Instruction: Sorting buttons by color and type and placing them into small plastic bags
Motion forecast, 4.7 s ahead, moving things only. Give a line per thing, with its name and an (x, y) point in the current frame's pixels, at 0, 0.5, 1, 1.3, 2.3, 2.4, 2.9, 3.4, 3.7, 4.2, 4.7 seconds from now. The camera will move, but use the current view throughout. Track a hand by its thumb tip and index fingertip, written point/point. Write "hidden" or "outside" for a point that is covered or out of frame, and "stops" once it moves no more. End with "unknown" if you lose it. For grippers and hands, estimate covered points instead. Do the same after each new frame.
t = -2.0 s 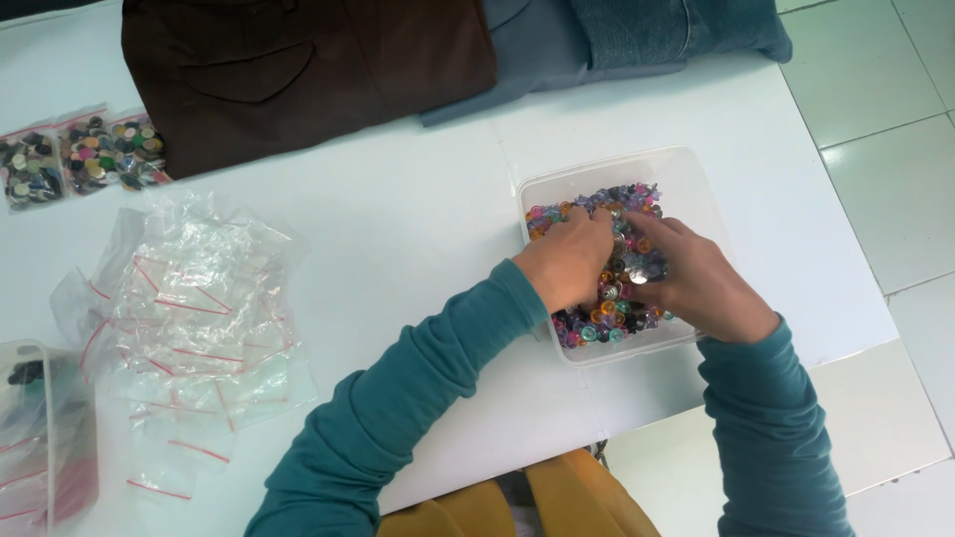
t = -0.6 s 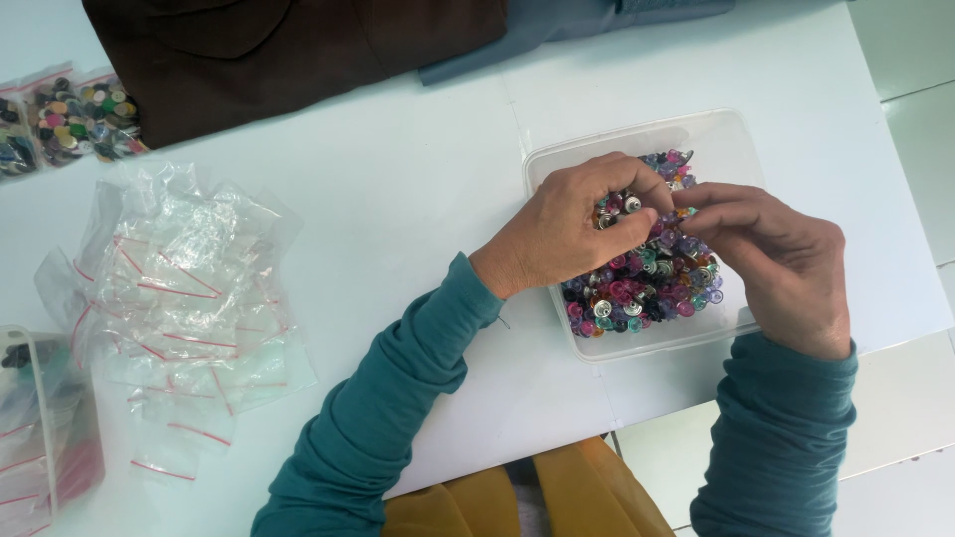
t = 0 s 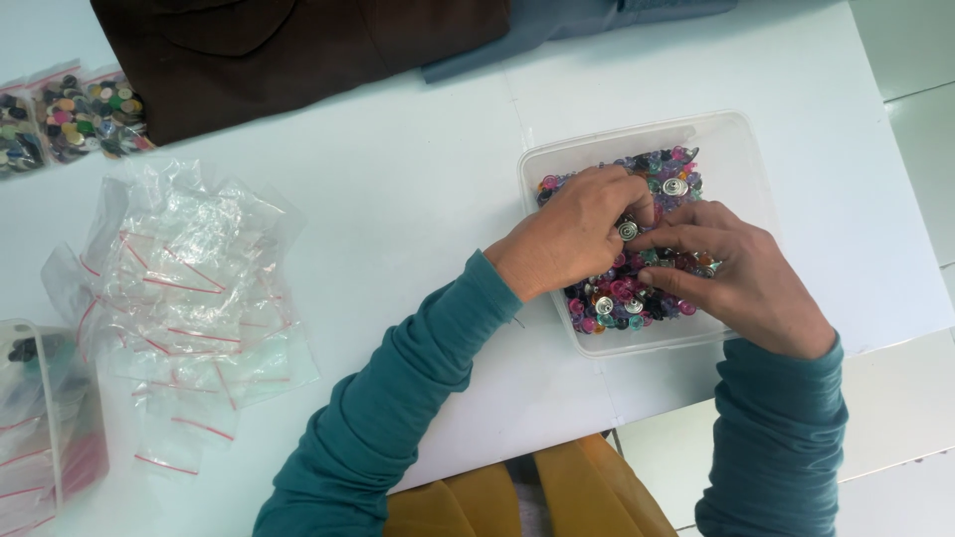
left hand: (604, 235)/(638, 228) (616, 272)/(643, 256) (628, 263)/(648, 254) (630, 254)/(639, 255) (402, 249)/(392, 219) (402, 251)/(391, 220) (392, 260)/(386, 219) (500, 307)/(506, 294) (602, 318)/(597, 300) (604, 298)/(598, 287) (549, 279)/(543, 260)
right hand: (644, 278)/(631, 245) (663, 245)/(652, 230) (670, 234)/(659, 223) (661, 240)/(653, 226) (414, 249)/(411, 235) (413, 252)/(409, 235) (419, 265)/(410, 232) (521, 441)/(506, 425) (646, 315)/(637, 298) (626, 299)/(631, 277) (577, 278)/(571, 260)

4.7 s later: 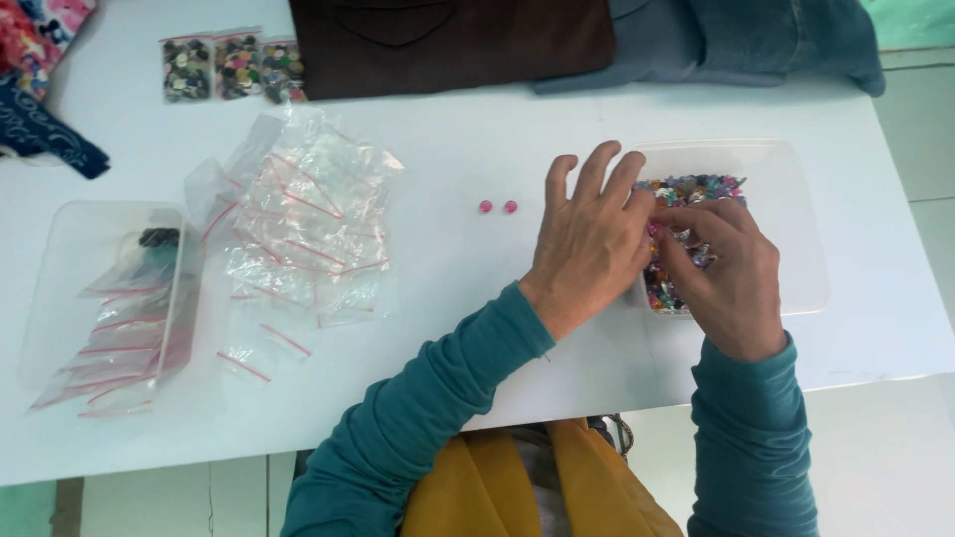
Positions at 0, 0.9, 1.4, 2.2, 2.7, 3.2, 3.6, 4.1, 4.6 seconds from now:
pink round button: (654, 228) (510, 229) stops
pink round button: hidden hidden hidden hidden hidden hidden (640, 240) (514, 252) (513, 252)
left hand: (639, 228)/(641, 208) (487, 240)/(480, 230) (486, 238)/(481, 223) (596, 244)/(601, 232) (677, 267)/(674, 274) (679, 253)/(685, 244) (595, 243)/(593, 234) (480, 263)/(479, 260) (479, 264)/(477, 259)
right hand: (662, 232)/(660, 215) (518, 234)/(516, 224) (523, 231)/(520, 221) (613, 292)/(612, 278) (701, 278)/(703, 265) (700, 272)/(705, 257) (638, 246)/(650, 228) (517, 257)/(519, 245) (513, 256)/(515, 243)

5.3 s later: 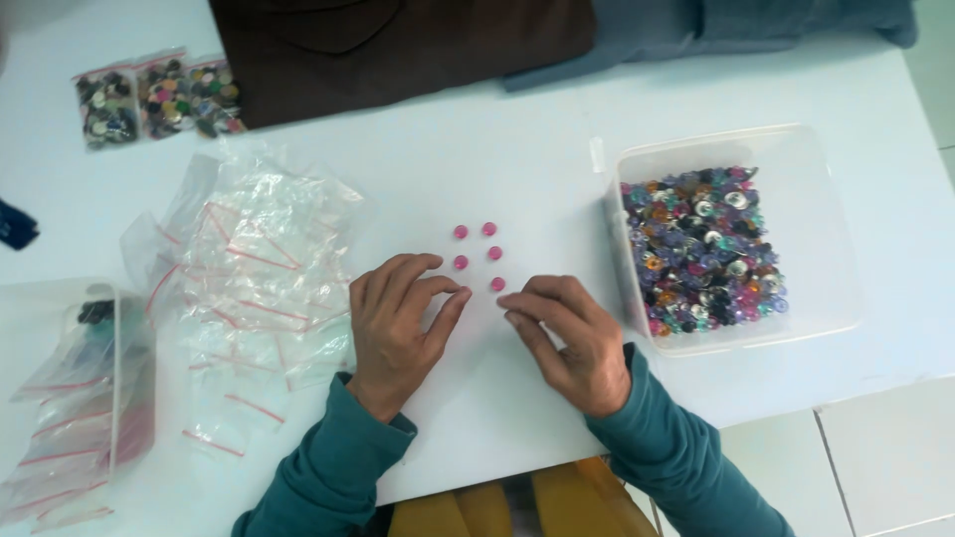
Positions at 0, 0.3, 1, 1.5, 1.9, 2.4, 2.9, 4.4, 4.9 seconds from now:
pink round button: hidden hidden hidden hidden (497, 303) (469, 325) stops
pink round button: hidden hidden hidden hidden (676, 278) (506, 315) (501, 315) (493, 316) (493, 316)
left hand: (466, 293)/(453, 291) (595, 310)/(586, 304) (658, 309)/(659, 298) (641, 295)/(645, 320) (499, 310)/(486, 305) (471, 329)/(456, 323) (469, 326)/(453, 323) (658, 318)/(662, 332) (668, 310)/(667, 313)
right hand: (511, 309)/(502, 301) (661, 313)/(662, 285) (694, 278)/(684, 259) (707, 261)/(711, 245) (666, 290)/(681, 270) (500, 320)/(508, 305) (495, 320)/(502, 304) (749, 294)/(741, 283) (739, 287)/(742, 286)

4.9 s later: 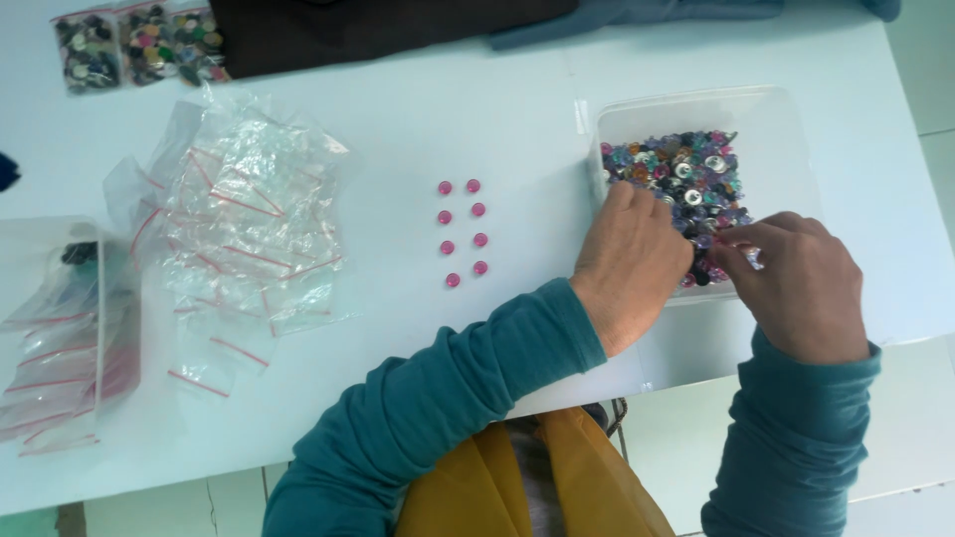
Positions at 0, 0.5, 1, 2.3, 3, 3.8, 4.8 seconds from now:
pink round button: (718, 239) (709, 238) (494, 305) (488, 305) (483, 302) stops
small clear zip bag with red strip: (207, 367) (207, 367) (207, 367) (207, 367) (207, 367) (207, 367) (342, 280)
left hand: (650, 266)/(650, 270) (558, 257)/(552, 264) (455, 303)/(430, 312) (450, 310)/(432, 299) (442, 302)/(422, 294) (175, 449)/(156, 442) (276, 308)/(267, 318)
right hand: (720, 246)/(723, 246) (685, 243)/(706, 231) (488, 316)/(483, 297) (475, 308)/(472, 292) (473, 302)/(472, 281) (208, 421)/(190, 402) (312, 296)/(299, 286)

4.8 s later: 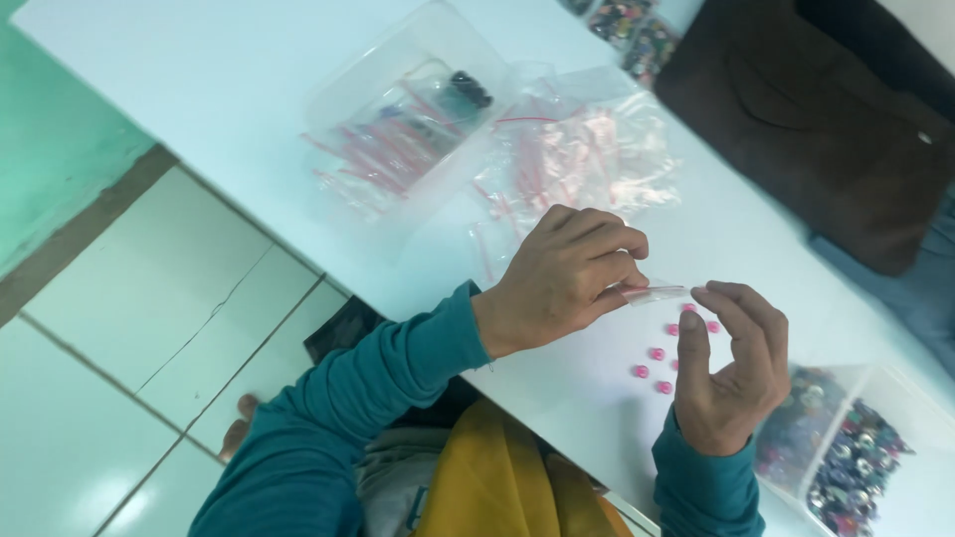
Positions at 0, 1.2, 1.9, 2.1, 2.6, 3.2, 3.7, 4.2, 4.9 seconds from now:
pink round button: (727, 310) (727, 310) (727, 310) (726, 308) (734, 310) (747, 315) (749, 322) hidden hidden
pink round button: (713, 325) (713, 325) (713, 325) (713, 325) (713, 325) (713, 325) (713, 325) (713, 325) (733, 321)
small clear zip bag with red strip: (645, 294) (696, 307) (689, 296) (691, 297) (694, 300) (692, 298) (690, 302) stops
left hand: (645, 283)/(630, 282) (708, 336)/(742, 265) (716, 332)/(736, 274) (717, 332)/(739, 275) (720, 334)/(741, 278) (717, 335)/(739, 275) stops
right hand: (697, 307)/(702, 295) (718, 319)/(713, 326) (778, 307)/(779, 297) (733, 310)/(741, 299) (716, 296)/(719, 284) (746, 319)/(762, 304) (741, 320)/(759, 299) (763, 316)/(772, 302) (697, 314)/(697, 311)

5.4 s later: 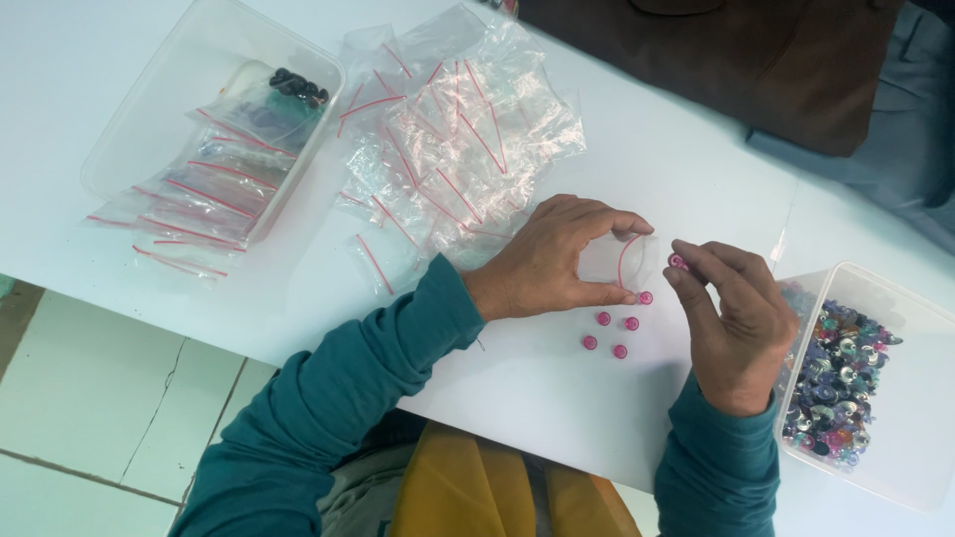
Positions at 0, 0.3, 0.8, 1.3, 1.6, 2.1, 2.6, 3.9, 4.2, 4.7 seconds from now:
pink round button: (677, 263) (661, 272) (665, 278) hidden hidden hidden hidden hidden hidden hidden
pink round button: (645, 297) (645, 297) (645, 297) (645, 297) (646, 287) (647, 270) (658, 276) hidden hidden hidden
pink round button: (631, 322) (631, 322) (631, 322) (631, 322) (631, 322) (631, 322) (631, 322) hidden hidden (678, 304)
small clear zip bag with red strip: (619, 261) (617, 262) (618, 262) (619, 260) (618, 260) (619, 260) (618, 263) (620, 270) (621, 271) (623, 281)
left hand: (635, 305)/(648, 232) (635, 305)/(647, 234) (636, 307)/(649, 236) (632, 305)/(648, 235) (634, 302)/(646, 229) (635, 300)/(647, 228) (632, 306)/(647, 237) (634, 310)/(650, 238) (633, 310)/(652, 239) (629, 323)/(652, 255)
right hand: (673, 269)/(685, 246) (657, 282)/(669, 257) (655, 283)/(667, 258) (666, 283)/(670, 266) (622, 296)/(637, 276) (647, 273)/(654, 259) (652, 285)/(662, 264) (603, 330)/(616, 318) (596, 322)/(602, 320) (668, 310)/(678, 295)

